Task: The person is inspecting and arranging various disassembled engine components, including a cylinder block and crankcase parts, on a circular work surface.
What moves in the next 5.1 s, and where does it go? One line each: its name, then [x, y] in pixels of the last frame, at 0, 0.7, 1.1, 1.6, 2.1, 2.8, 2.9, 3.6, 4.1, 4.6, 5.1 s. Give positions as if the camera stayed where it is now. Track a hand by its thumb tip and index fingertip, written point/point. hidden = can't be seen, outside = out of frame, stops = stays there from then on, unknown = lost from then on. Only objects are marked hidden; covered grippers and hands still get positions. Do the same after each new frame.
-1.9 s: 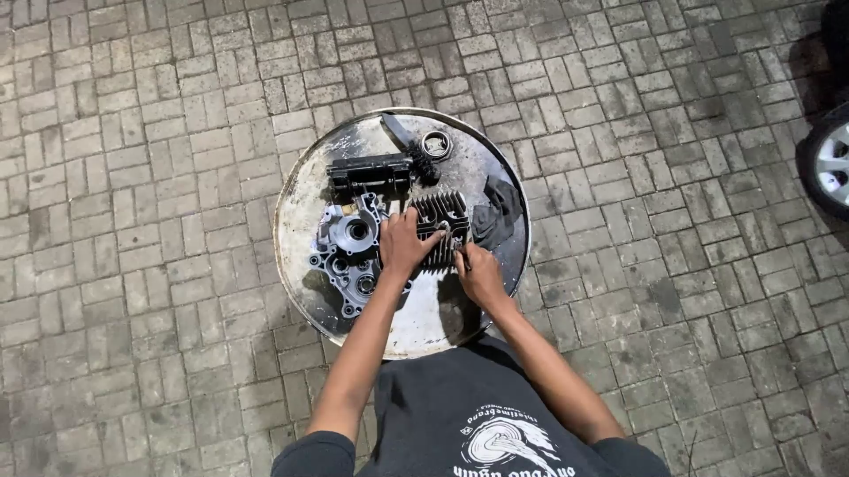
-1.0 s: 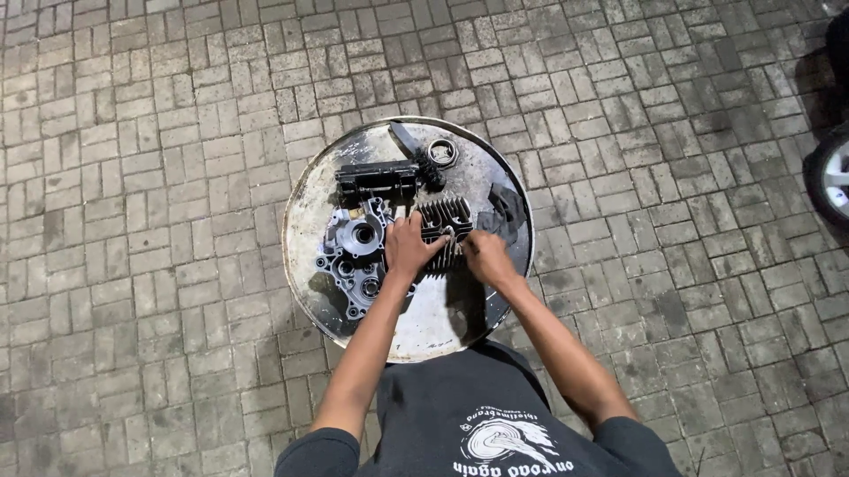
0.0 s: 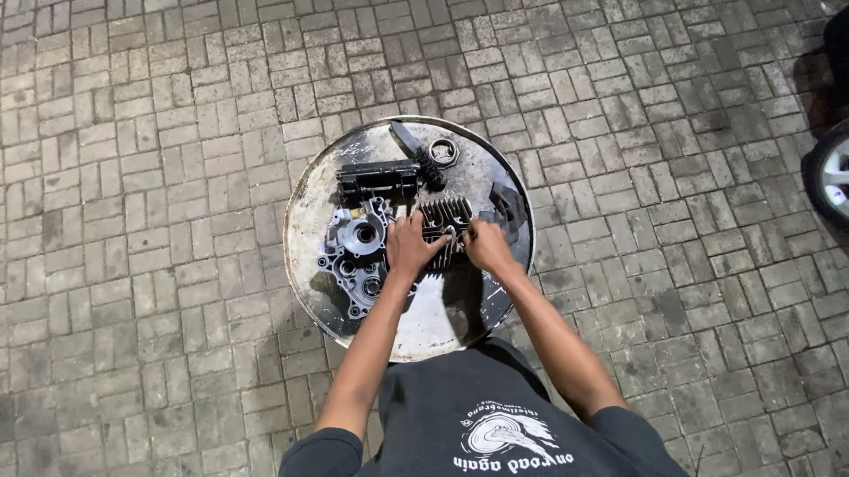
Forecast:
right hand: [461, 240]/[462, 242] [450, 254]/[455, 257] [446, 251]/[450, 257] [456, 248]/[460, 257] [460, 241]/[464, 248] [447, 257]/[451, 260] [453, 247]/[457, 253] [445, 243]/[450, 254] [452, 250]/[458, 259] [457, 236]/[462, 247] [462, 226]/[465, 241]

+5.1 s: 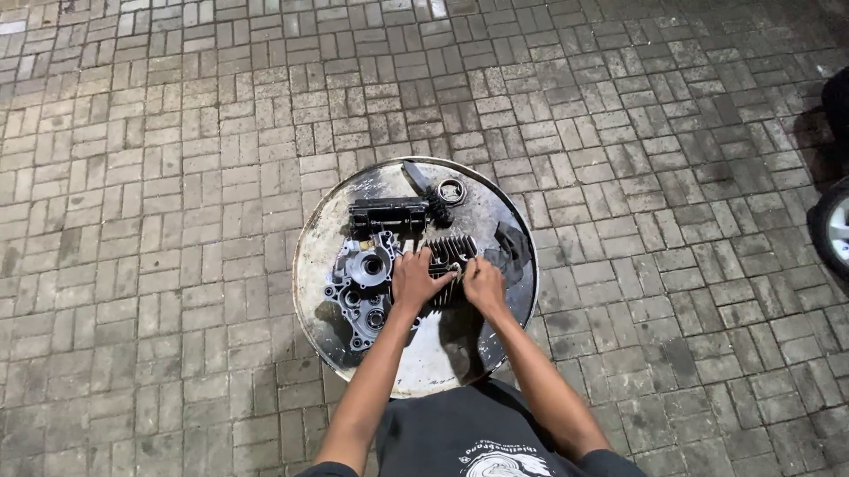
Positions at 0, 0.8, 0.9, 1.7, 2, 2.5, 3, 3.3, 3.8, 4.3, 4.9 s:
right hand: [466, 262]/[469, 277] [480, 256]/[481, 271] [461, 267]/[463, 282] [471, 264]/[472, 284] [479, 262]/[481, 278] [464, 264]/[467, 280] [464, 266]/[466, 280] [476, 270]/[483, 282] [460, 279]/[463, 284] [465, 281]/[470, 288] [469, 273]/[470, 281]

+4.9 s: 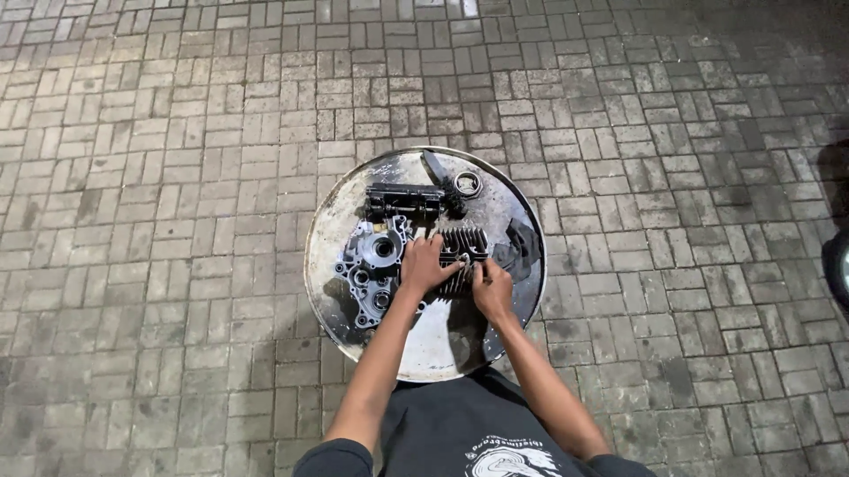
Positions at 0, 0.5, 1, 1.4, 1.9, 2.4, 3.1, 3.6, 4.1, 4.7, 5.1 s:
small dark scraping tool: [484, 272] [474, 281] [499, 270] [505, 273] [488, 260] [483, 253] [478, 274] [470, 282] [472, 286] [480, 264] [483, 262]
right hand: [478, 264]/[478, 272] [469, 270]/[470, 280] [488, 261]/[491, 272] [487, 262]/[487, 274] [474, 253]/[478, 263] [474, 249]/[479, 255] [465, 273]/[470, 280] [463, 280]/[466, 287] [466, 291]/[465, 287] [474, 268]/[475, 265] [477, 262]/[478, 262]

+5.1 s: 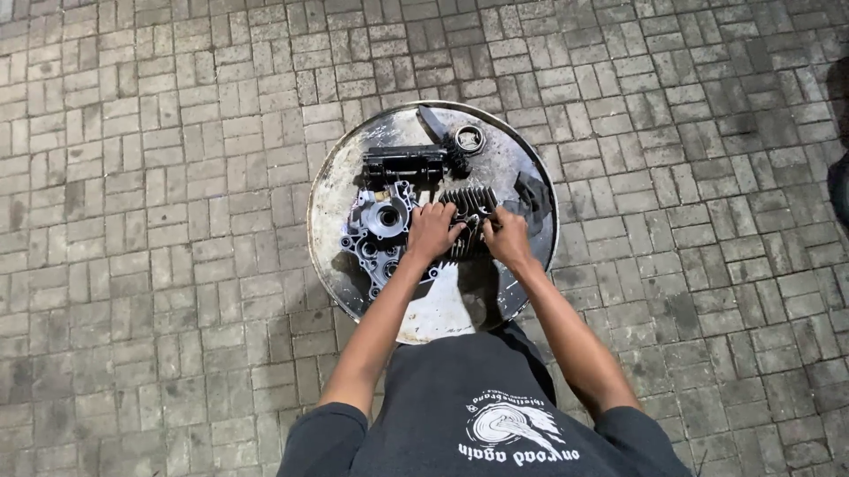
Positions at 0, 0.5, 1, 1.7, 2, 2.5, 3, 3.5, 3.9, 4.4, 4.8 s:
small dark scraping tool: [492, 221] [487, 221] [489, 232] [479, 242] hidden hidden hidden hidden hidden hidden hidden
right hand: [487, 222]/[487, 221] [480, 223]/[483, 223] [480, 234]/[480, 234] [474, 236]/[476, 238] [466, 251]/[472, 253] [464, 240]/[470, 240] [467, 242]/[471, 240] [471, 245]/[475, 247] [466, 236]/[471, 235] [467, 242]/[471, 240] [472, 230]/[474, 231]

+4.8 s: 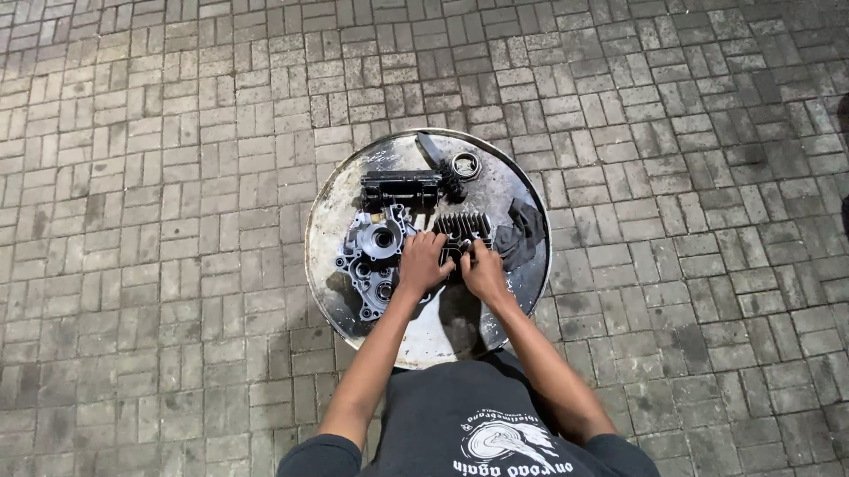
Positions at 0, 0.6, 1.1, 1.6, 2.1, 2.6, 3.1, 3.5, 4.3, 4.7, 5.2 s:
small dark scraping tool: hidden hidden hidden hidden hidden [473, 271] [504, 265] [485, 247] [488, 250] [495, 245] [493, 236]
right hand: [464, 255]/[466, 257] [457, 279]/[460, 276] [459, 278]/[461, 276] [456, 276]/[459, 273] [461, 271]/[462, 268] [466, 274]/[467, 273] [490, 260]/[489, 257] [478, 249]/[475, 248] [481, 252]/[478, 254] [490, 248]/[488, 255] [484, 238]/[486, 246]

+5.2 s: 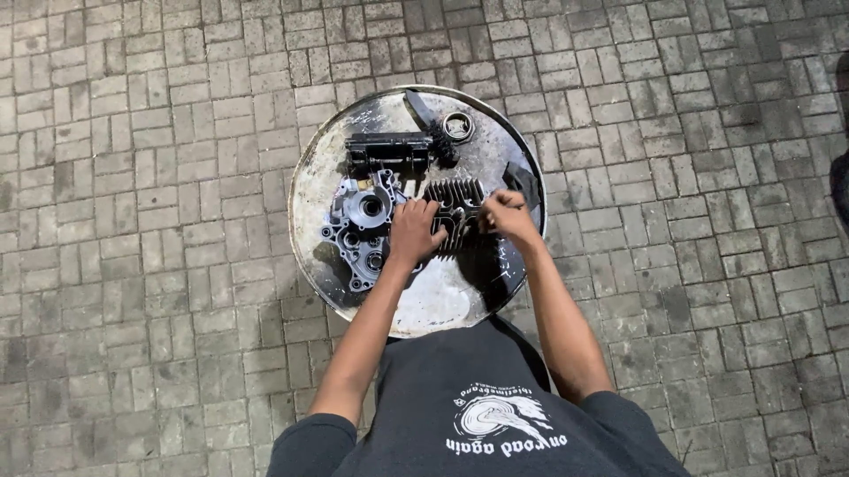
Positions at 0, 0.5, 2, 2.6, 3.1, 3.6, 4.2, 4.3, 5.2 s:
small dark scraping tool: [487, 204] [496, 207] [463, 223] [455, 215] [462, 225] [477, 229] [468, 216] [480, 208] [469, 213]
right hand: [477, 206]/[479, 214] [477, 216]/[479, 222] [457, 225]/[455, 222] [449, 219]/[446, 217] [452, 233]/[450, 230] [472, 229]/[468, 231] [461, 229]/[463, 233] [467, 216]/[467, 217] [462, 223]/[467, 220]

